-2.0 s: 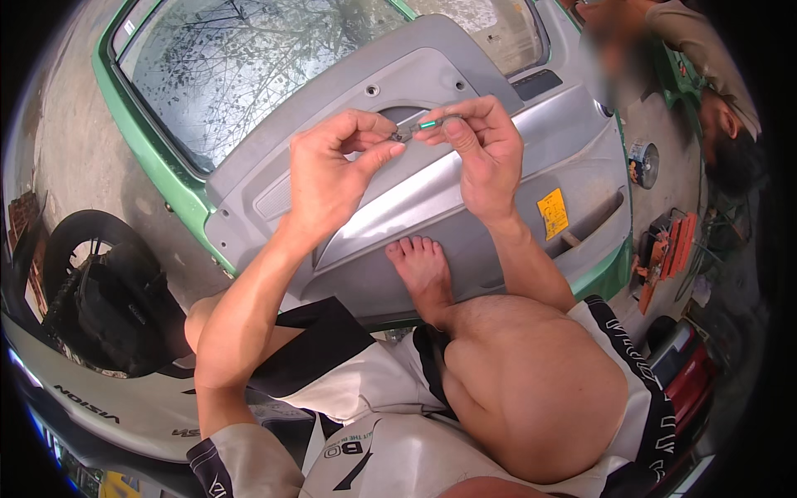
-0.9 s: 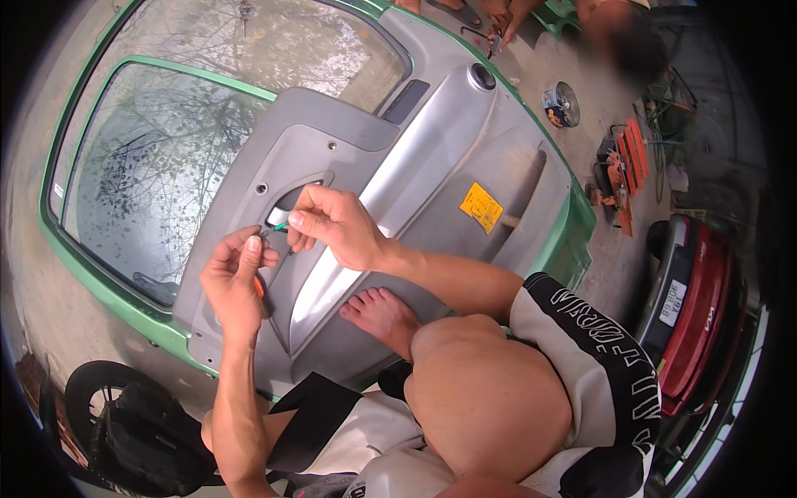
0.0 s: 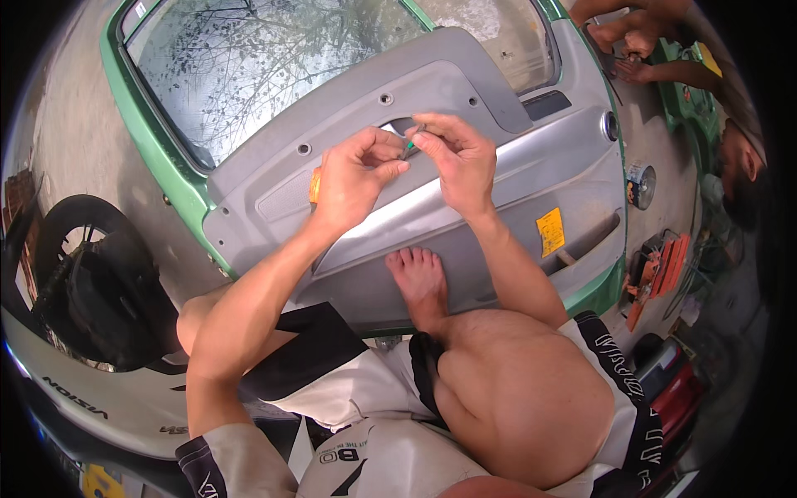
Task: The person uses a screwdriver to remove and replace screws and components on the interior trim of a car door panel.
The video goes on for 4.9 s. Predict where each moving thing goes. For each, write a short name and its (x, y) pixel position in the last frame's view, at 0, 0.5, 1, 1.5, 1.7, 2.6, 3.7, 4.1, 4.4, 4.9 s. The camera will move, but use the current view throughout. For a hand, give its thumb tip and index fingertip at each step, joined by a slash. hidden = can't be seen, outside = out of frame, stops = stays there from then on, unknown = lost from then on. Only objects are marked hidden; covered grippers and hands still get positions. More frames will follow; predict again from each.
green-banded screwdriver bit: (410, 146) (405, 135) (399, 134) (395, 136) (395, 137) (404, 165) (412, 163) (408, 147) (409, 139) (404, 137)
small metal screw: (402, 154) (391, 141) (388, 136) (385, 138) (385, 139) hidden (392, 160) (387, 150) (389, 144) (386, 141)
left hand: (405, 164)/(400, 146) (391, 152)/(377, 130) (391, 149)/(385, 126) (389, 148)/(386, 126) (390, 149)/(387, 127) (394, 155)/(391, 156) (381, 154)/(384, 169) (370, 139)/(386, 147) (374, 135)/(393, 143) (371, 118)/(397, 132)
right hand: (420, 133)/(418, 119) (414, 128)/(418, 124) (411, 133)/(412, 121) (405, 136)/(410, 127) (405, 137)/(409, 127) (406, 174)/(411, 169) (397, 169)/(410, 161) (420, 148)/(420, 129) (423, 138)/(425, 126) (413, 136)/(420, 123)

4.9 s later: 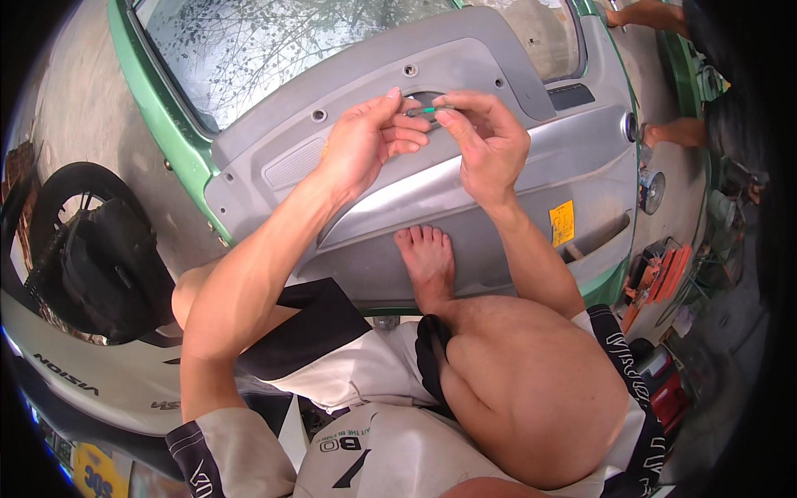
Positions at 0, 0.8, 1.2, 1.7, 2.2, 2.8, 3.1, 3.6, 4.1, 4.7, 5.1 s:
green-banded screwdriver bit: (428, 111) (429, 67) (424, 69) (419, 70) (421, 70) (417, 73) stops
small metal screw: (410, 113) (411, 70) (412, 71) (411, 72) (412, 71) hidden hidden hidden hidden hidden hidden
left hand: (394, 89)/(419, 106) (336, 116)/(351, 128) (322, 124)/(338, 134) stops
right hand: (438, 111)/(447, 98) (439, 68)/(444, 58) (432, 66)/(437, 60) (428, 72)/(432, 63) (428, 71)/(433, 63) (423, 79)/(426, 72) stops

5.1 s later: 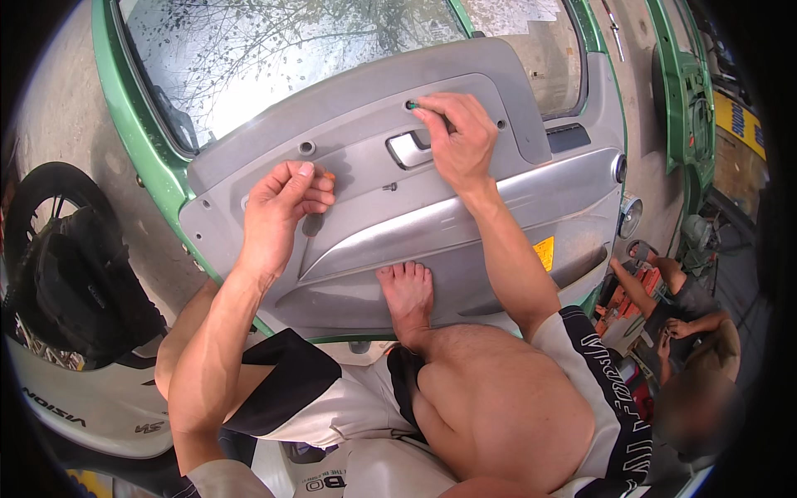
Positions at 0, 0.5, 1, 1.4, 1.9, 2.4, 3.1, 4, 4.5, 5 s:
green-banded screwdriver bit: (415, 106) (441, 108) (465, 114) (446, 95) (428, 108) (411, 108) (411, 106) (417, 105) stops
left hand: (306, 164)/(321, 175) (306, 163)/(321, 175) (267, 139)/(255, 124) (263, 128)/(250, 103) (263, 129)/(252, 109) stops
right hand: (421, 110)/(424, 105) (447, 107)/(449, 102) (438, 109)/(443, 102) (451, 95)/(443, 80) (432, 108)/(445, 99) (416, 115)/(420, 109) (417, 111)/(421, 105) (422, 109)/(428, 103) unknown

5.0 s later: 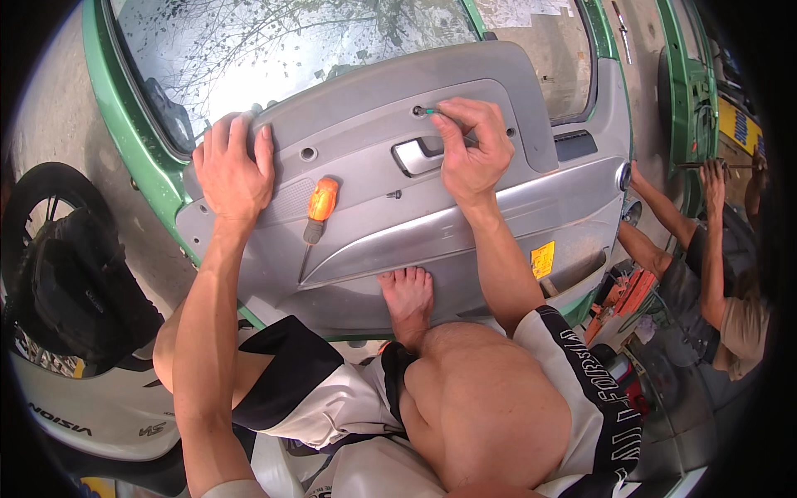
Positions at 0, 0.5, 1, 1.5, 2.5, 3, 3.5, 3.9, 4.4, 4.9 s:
right hand: (434, 112)/(443, 108) (440, 116)/(449, 112) (452, 117)/(461, 111) (429, 116)/(435, 114) (431, 118)/(436, 114) (433, 120)/(439, 119) (432, 119)/(431, 116) (430, 117)/(429, 110) (419, 114)/(434, 116) (403, 98)/(424, 107)

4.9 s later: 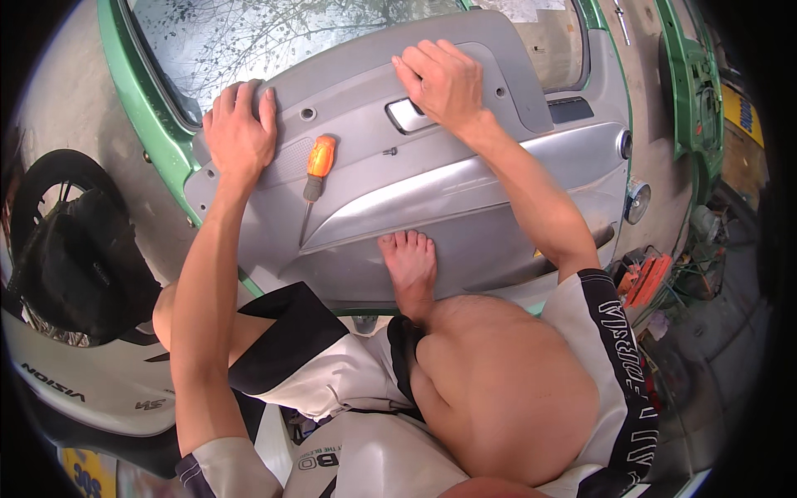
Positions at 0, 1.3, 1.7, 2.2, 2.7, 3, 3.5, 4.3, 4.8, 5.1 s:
orange-handled screwdriver: hidden (332, 108) (445, 27) (470, 57) (438, 69) (438, 62) hidden hidden hidden hidden
left hand: (265, 94)/(254, 82) (351, 107)/(335, 81) (449, 75)/outside (368, 99)/(380, 49) (370, 96)/(378, 47) (373, 93)/(384, 46) (424, 79)/(422, 61) (427, 74)/(426, 64) (420, 74)/(418, 67) (408, 77)/(408, 70)
right hand: (395, 66)/(415, 72) (452, 116)/(465, 115) (429, 49)/(450, 7) (457, 72)/(471, 41) (439, 79)/(432, 49) (429, 65)/(433, 41) (431, 78)/(446, 51) (431, 66)/(466, 69) (434, 82)/(466, 70) (427, 86)/(444, 81)

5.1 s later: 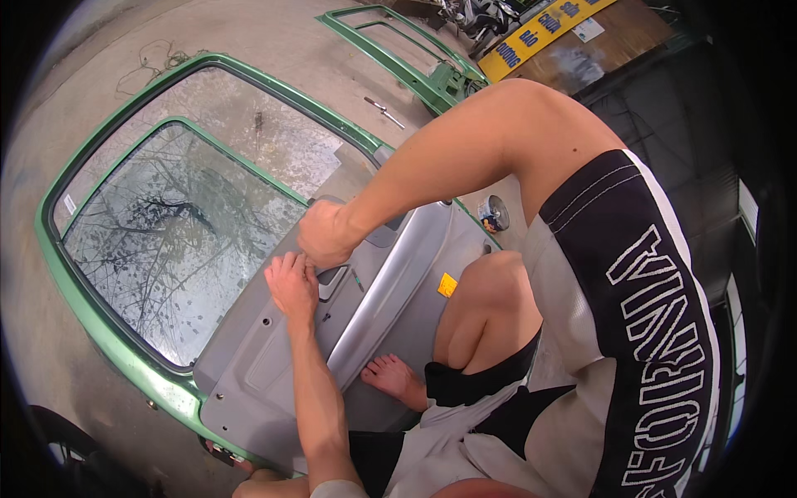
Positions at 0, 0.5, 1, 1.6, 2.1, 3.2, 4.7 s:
orange-handled screwdriver: hidden hidden (336, 236) (329, 245) (348, 233) (334, 246) (446, 208)
left hand: (309, 263)/(307, 259) (318, 253)/(314, 250) (323, 249)/(321, 249) (320, 265)/(316, 260) (319, 268)/(317, 257) (319, 273)/(309, 262) (327, 326)/(322, 312)
right hand: (325, 260)/(332, 251) (330, 251)/(337, 238) (318, 243)/(338, 244) (336, 272)/(340, 257) (330, 232)/(335, 244) (336, 276)/(330, 273) (426, 204)/(424, 194)

